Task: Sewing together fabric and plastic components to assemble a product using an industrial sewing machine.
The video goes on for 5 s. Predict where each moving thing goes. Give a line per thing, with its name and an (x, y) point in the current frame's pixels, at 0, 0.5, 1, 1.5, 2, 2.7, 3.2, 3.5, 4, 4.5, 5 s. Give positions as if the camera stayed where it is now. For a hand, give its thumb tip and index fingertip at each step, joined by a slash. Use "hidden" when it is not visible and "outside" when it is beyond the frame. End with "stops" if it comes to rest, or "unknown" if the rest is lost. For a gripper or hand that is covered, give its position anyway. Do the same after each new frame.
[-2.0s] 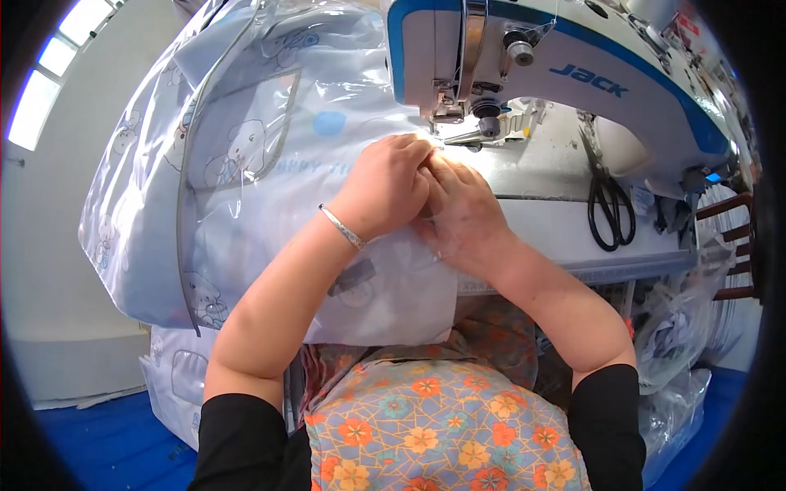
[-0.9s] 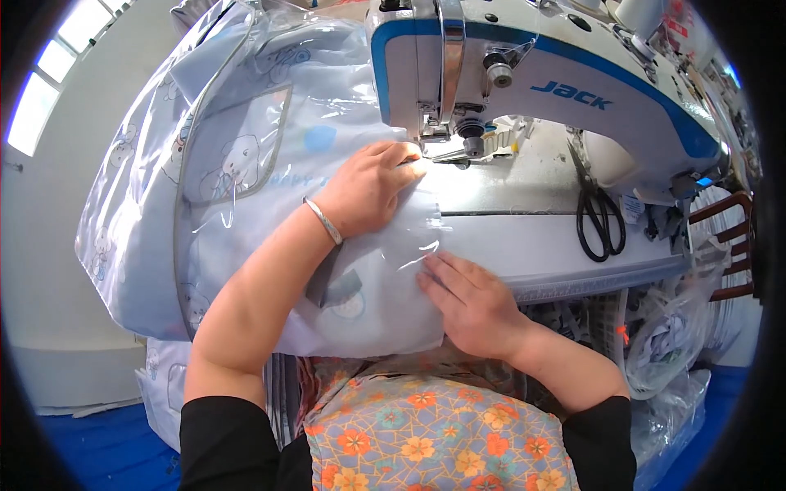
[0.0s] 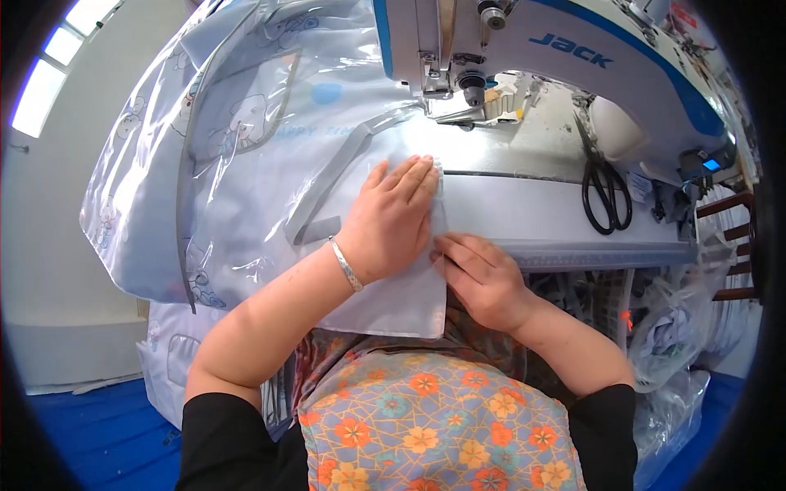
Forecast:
pale blue cartoon-print fabric cover with clear plastic panel: (264, 157) (260, 136) (255, 118) (266, 102) (256, 107) (255, 85) (244, 130) (248, 165) (248, 178) (255, 134) (243, 129)
left hand: (419, 212)/(434, 173) (426, 199)/(433, 164) (416, 184)/(424, 153) (412, 181)/(425, 168) (405, 179)/(417, 162) (292, 151)/(310, 114) (311, 280)/(327, 251) (467, 202)/(458, 178) (398, 106)/(393, 109) (393, 74)/(389, 66) (363, 141)/(377, 105)
right hand: (452, 273)/(438, 257) (452, 266)/(432, 246) (439, 244)/(425, 213) (445, 217)/(430, 189) (450, 176)/(429, 154) (454, 170)/(439, 151) (422, 213)/(409, 189) (425, 260)/(419, 252) (445, 255)/(427, 242) (431, 208)/(423, 193) (338, 297)/(337, 283)

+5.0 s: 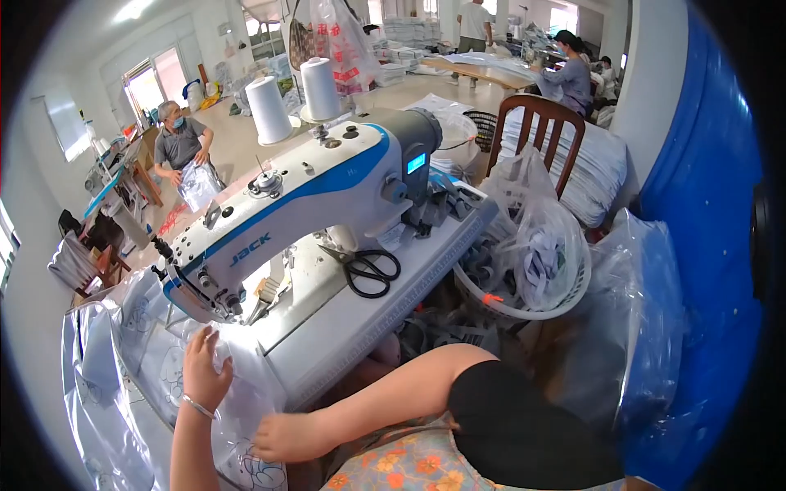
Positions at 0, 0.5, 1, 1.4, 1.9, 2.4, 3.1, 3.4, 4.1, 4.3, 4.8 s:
pale blue cartoon-print fabric cover with clear plastic panel: (160, 387) (153, 388) (188, 423) (195, 447) (195, 444) (194, 440) (181, 416) (178, 410) (174, 402) (172, 400) (161, 397)
left hand: (224, 361)/(216, 336) (213, 391)/(226, 376) (208, 396)/(209, 374) (257, 392)/(263, 371) (244, 389)/(246, 387) (273, 374)/(257, 344) (265, 374)/(263, 353) (256, 353)/(254, 336) (267, 367)/(265, 350) (258, 353)/(254, 344) (210, 453)/(192, 425)
right hand: (282, 457)/(275, 450) (224, 464)/(221, 457) (304, 469)/(290, 462) (311, 476)/(295, 474) (325, 465)/(313, 470) (333, 459)/(316, 464) (300, 398)/(279, 401) (296, 408)/(275, 410) (310, 412)/(299, 411) (306, 401)/(290, 396) (282, 361)/(266, 362)

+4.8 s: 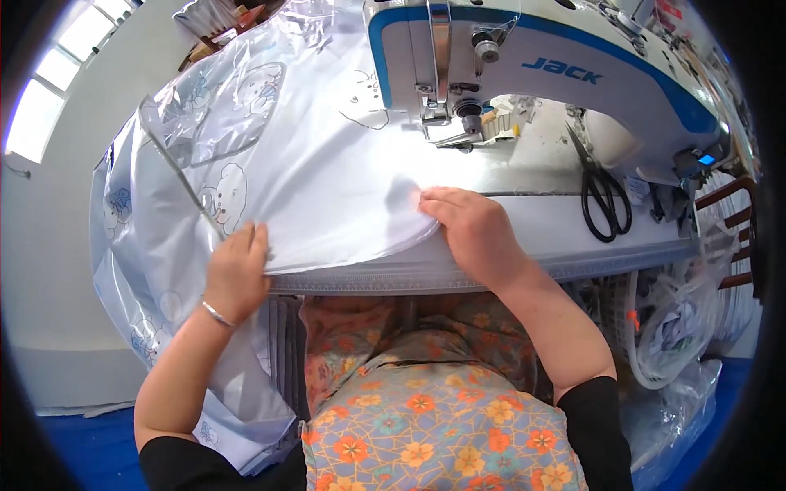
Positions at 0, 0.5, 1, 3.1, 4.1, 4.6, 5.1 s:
pale blue cartoon-print fabric cover with clear plastic panel: (239, 178) (243, 175) (249, 201) (244, 269) (285, 233) (287, 225) (286, 218)
left hand: (261, 265)/(261, 222) (268, 233)/(291, 206) (323, 292)/(336, 261) (423, 258)/(437, 212) (402, 186)/(409, 168) (398, 180)/(406, 156) (386, 174)/(399, 151)
right hand: (444, 216)/(424, 204) (439, 196)/(422, 179) (433, 191)/(419, 165) (410, 389)/(395, 383) (459, 310)/(449, 303) (642, 291)/(645, 286) (656, 300)/(655, 295)

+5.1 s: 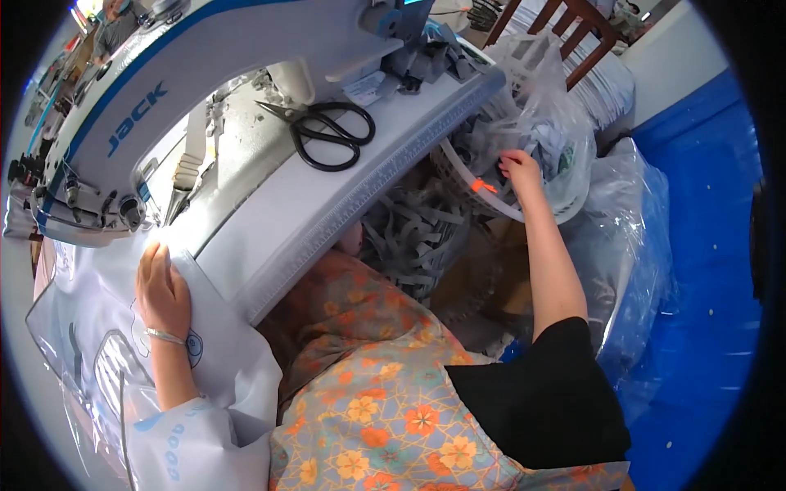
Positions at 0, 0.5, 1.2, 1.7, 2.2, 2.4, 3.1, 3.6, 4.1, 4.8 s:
pale blue cartoon-print fabric cover with clear plastic panel: (141, 356) (141, 356) (156, 377) (156, 377) (156, 377) (156, 377) (156, 377) (156, 377) (156, 377) (149, 371)
black plastic buckle with gray strap: hidden (408, 81) (231, 274) (210, 246) (220, 284) (233, 291) (227, 277) (232, 275) (198, 255) (157, 241)
left hand: (167, 270)/(162, 245) (169, 275)/(164, 250) (229, 277)/(225, 248) (207, 269)/(196, 252) (201, 265)/(209, 246) (189, 263)/(207, 250) (229, 270)/(227, 247) (222, 274)/(209, 252) (189, 258)/(192, 253) (177, 255)/(178, 241)
right hand: (504, 149)/(500, 145) (425, 84)/(418, 72) (262, 266)/(216, 247) (238, 251)/(225, 247) (241, 287)/(226, 286) (241, 272)/(229, 266) (239, 274)/(233, 272) (233, 263)/(226, 262) (204, 239)/(199, 236) (194, 216)/(200, 211)

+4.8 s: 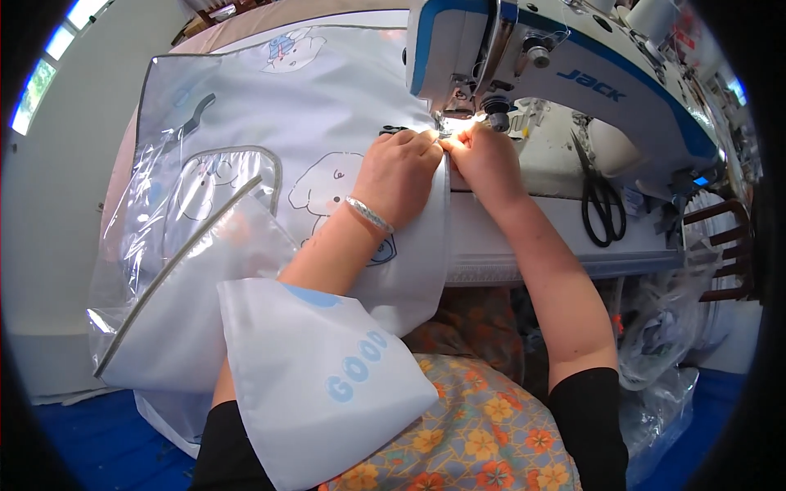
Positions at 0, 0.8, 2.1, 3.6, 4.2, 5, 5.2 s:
pale blue cartoon-print fabric cover with clear plastic panel: (270, 215) (270, 211) (258, 175) (262, 180) (219, 159) (227, 171) (226, 188)
black plastic buckle with gray strap: (403, 131) (394, 126) hidden hidden hidden hidden (427, 92)
left hand: (424, 164)/(434, 155) (424, 166)/(437, 147) (227, 265)/(206, 226) (323, 201)/(313, 167) (284, 174)/(281, 150) (186, 142)/(185, 136) (139, 134)/(140, 121)
right hand: (449, 149)/(457, 150) (498, 121)/(503, 118) (370, 282)/(357, 267) (368, 268)/(361, 251) (361, 280)/(364, 274) (391, 299)/(388, 289) (406, 309)/(384, 288)

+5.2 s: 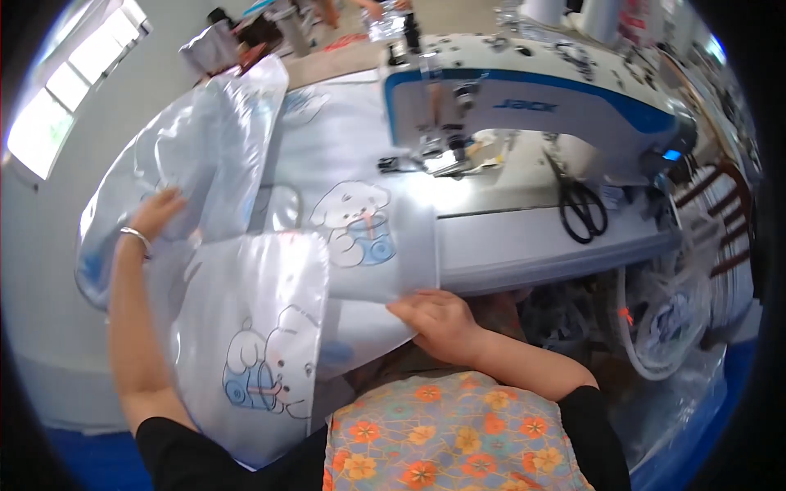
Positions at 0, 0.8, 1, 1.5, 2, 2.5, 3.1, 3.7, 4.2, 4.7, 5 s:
pale blue cartoon-print fabric cover with clear plastic panel: (258, 245) (262, 260) (258, 258) (255, 252) (256, 246) (278, 256) (288, 243) (308, 220) (301, 216) (303, 216) (304, 204)
left hand: (176, 204)/(174, 192) (134, 350)/(143, 343) (131, 340)/(139, 331) (129, 287)/(137, 280) (135, 287)/(140, 281) (143, 319)/(152, 309) (146, 304)/(152, 294) (141, 246)/(135, 261) (398, 232)/(387, 221) (413, 233)/(412, 205) (411, 224)/(416, 203)
right hand: (415, 329)/(391, 313) (437, 311)/(420, 304) (440, 291)/(413, 280) (422, 236)/(398, 223) (336, 282)/(312, 272) (419, 327)/(393, 313) (435, 276)/(414, 260) (434, 227)/(414, 214) (437, 220)/(416, 210) (445, 221)/(426, 211) (446, 215)/(429, 204)

